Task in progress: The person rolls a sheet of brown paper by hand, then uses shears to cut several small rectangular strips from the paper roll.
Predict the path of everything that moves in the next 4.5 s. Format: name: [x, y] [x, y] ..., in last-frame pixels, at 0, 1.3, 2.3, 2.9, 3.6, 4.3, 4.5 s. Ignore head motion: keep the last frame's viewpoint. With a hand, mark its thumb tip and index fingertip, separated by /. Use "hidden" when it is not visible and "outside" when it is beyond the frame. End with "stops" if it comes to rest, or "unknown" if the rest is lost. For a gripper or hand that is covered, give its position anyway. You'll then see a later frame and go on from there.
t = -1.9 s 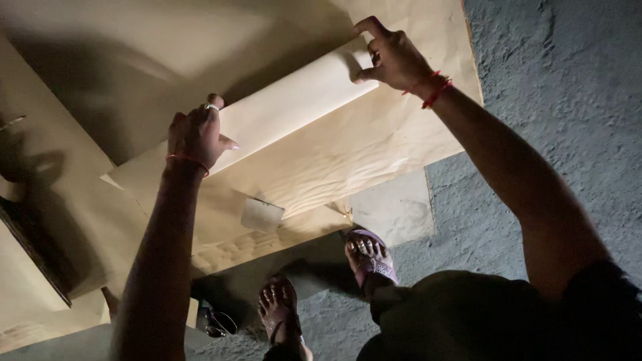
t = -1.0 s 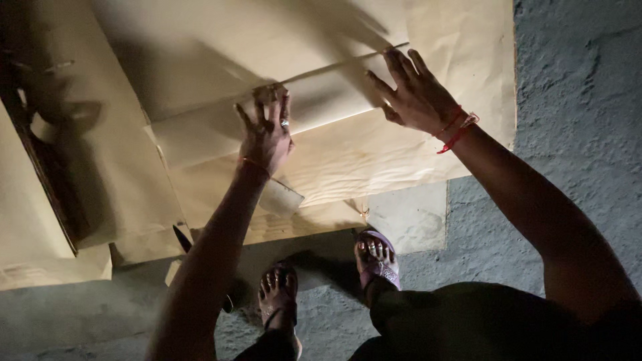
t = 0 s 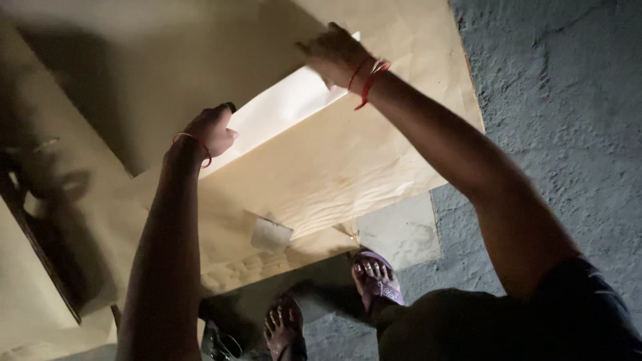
large brown paper sheet: [206, 75] [202, 83] [174, 67] [185, 73] [181, 71] [185, 83] [188, 83]
left hand: [234, 133]/[226, 120] [259, 149]/[260, 127] [245, 148]/[236, 91] [222, 121]/[229, 113] [219, 116]/[237, 88] [241, 129]/[240, 95] [249, 130]/[240, 97]
right hand: [320, 74]/[301, 47] [335, 87]/[322, 86] [299, 71]/[264, 64] [250, 108]/[237, 107] [237, 113]/[221, 117] [246, 114]/[230, 123] [239, 115]/[230, 113]

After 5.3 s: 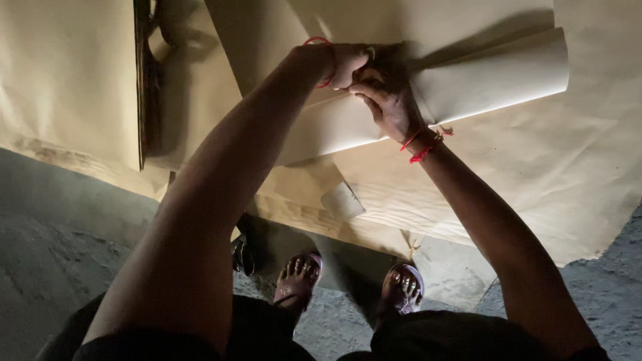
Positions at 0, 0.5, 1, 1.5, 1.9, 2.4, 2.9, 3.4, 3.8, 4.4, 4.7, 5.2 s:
large brown paper sheet: [391, 45] [361, 43] outside outside outside outside outside outside [347, 40] [351, 64] [335, 45] [334, 43]
small flat rectangular scraper: [342, 202] [342, 202] [342, 202] [342, 202] [321, 148] [410, 46] [576, 7] [515, 13] [453, 63] [374, 136] [332, 175] [371, 100]
left hand: [352, 85]/[365, 64] [360, 99]/[368, 54] [361, 146]/[361, 90] [346, 115]/[336, 49] [369, 75]/outside [360, 103]/[356, 21] [366, 104]/[363, 21] [358, 100]/[369, 59] [351, 88]/[357, 79] [353, 88]/[359, 74] [351, 125]/[368, 76] [360, 118]/[376, 65]
right hand: [358, 95]/[353, 91] [353, 92]/[346, 80] [376, 119]/[375, 83] outside [336, 144]/[341, 121] [400, 77]/[399, 69] [552, 35]/[570, 21] [501, 60]/[501, 48] [472, 87]/[477, 73] [249, 167]/[252, 153] [336, 152]/[339, 137] [384, 126]/[386, 115]

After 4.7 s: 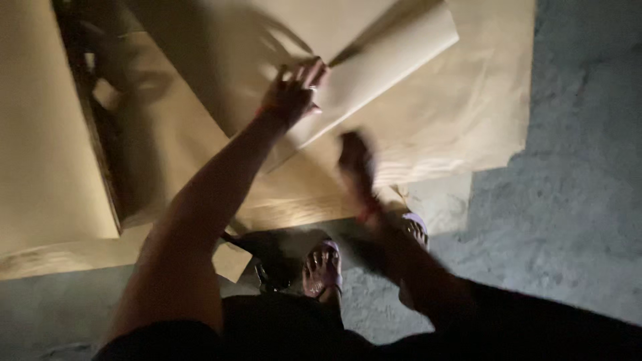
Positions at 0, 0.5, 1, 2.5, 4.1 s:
large brown paper sheet: [286, 50] [286, 53] [278, 38] [298, 60] [295, 76]
small flat rectangular scraper: [349, 138] [346, 96] [455, 17] [355, 50] [301, 150]
left hand: [320, 115]/[321, 70] [328, 105]/[328, 58] [321, 114]/[324, 64] [316, 97]/[324, 70] [347, 87]/[381, 52]
right hand: [322, 136]/[322, 122] [350, 106]/[350, 96] [462, 26]/[461, 13] [360, 47]/[359, 35] [386, 97]/[389, 92]

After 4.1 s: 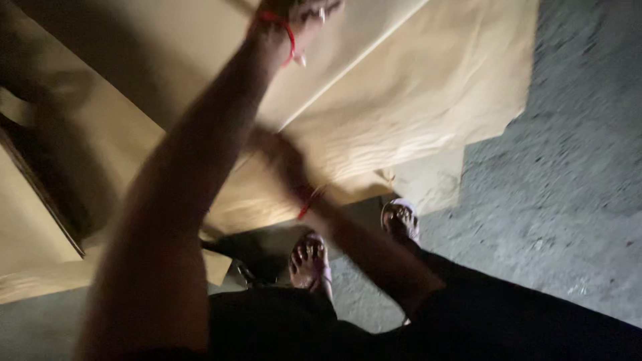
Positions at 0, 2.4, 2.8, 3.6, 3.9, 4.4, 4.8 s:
large brown paper sheet: [241, 45] [341, 14] [341, 14] [341, 14] [346, 20] [338, 15] [339, 23]
small flat rectangular scraper: [257, 138] [448, 47] stops
large black shears: [241, 267] [264, 193] [264, 149] [315, 140] [355, 148] [348, 170] [331, 158]
left hand: [303, 55]/[339, 8] [214, 129]/[221, 125] [241, 149]/[268, 141] [277, 129]/[264, 110] [282, 124]/[262, 108] [261, 112]/[257, 115] [256, 115]/[256, 116]
right hand: [352, 64]/[355, 57] [288, 224]/[287, 216] [283, 181]/[285, 167] [320, 179]/[318, 182] [349, 182]/[355, 194] [364, 216]/[364, 224] [335, 200]/[337, 205]

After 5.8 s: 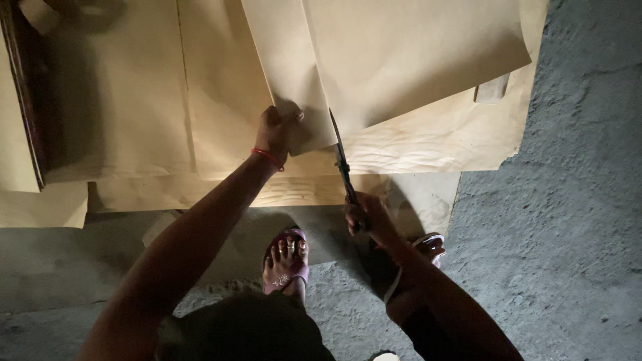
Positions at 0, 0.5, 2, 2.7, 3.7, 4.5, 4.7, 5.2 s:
large brown paper sheet: [381, 55] [384, 58] [395, 78] [403, 83] [414, 89] [417, 104] [420, 103] [431, 112]
large black shears: [344, 168] [339, 160] [340, 153] [335, 146] [338, 142] [339, 130] [340, 130] [340, 123]
left hand: [299, 114]/[296, 113] [297, 125]/[297, 121] [302, 120]/[301, 118] [305, 130]/[308, 130] [305, 101]/[303, 105] [306, 116]/[307, 116] [308, 119]/[310, 120] [308, 104]/[312, 107]
right hand: [346, 203]/[349, 210] [339, 195]/[341, 202] [344, 187]/[336, 189] [335, 181]/[334, 184] [339, 175]/[335, 181] [334, 164]/[334, 171] [335, 163]/[333, 167] [334, 156]/[340, 170]

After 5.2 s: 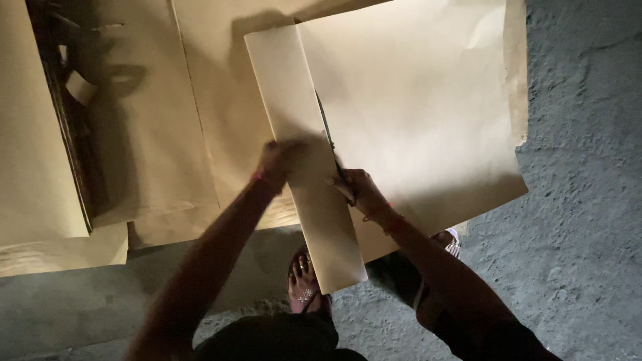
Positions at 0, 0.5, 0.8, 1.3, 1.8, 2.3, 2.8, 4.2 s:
large brown paper sheet: [393, 130] [393, 137] [392, 145] [387, 150] [386, 159] [429, 134] stops
folded brown paper strip: hidden hidden hidden hidden hidden [300, 179] [306, 82] [197, 140]
large black shears: [332, 146] [327, 146] [325, 139] [319, 128] [312, 119] [327, 115] outside [352, 99]
left hand: [299, 133]/[305, 135] [292, 121]/[290, 122] [284, 125]/[286, 123] [289, 127]/[287, 126] [289, 135]/[292, 134] [280, 137]/[280, 134] [248, 166]/[259, 143] [129, 138]/[183, 122]
right hand: [331, 178]/[340, 190] [326, 180]/[329, 185] [324, 171]/[333, 185] [320, 159]/[325, 169] [311, 143]/[321, 155] [314, 141]/[323, 152] [345, 30]/[353, 39] [344, 85]/[342, 85]

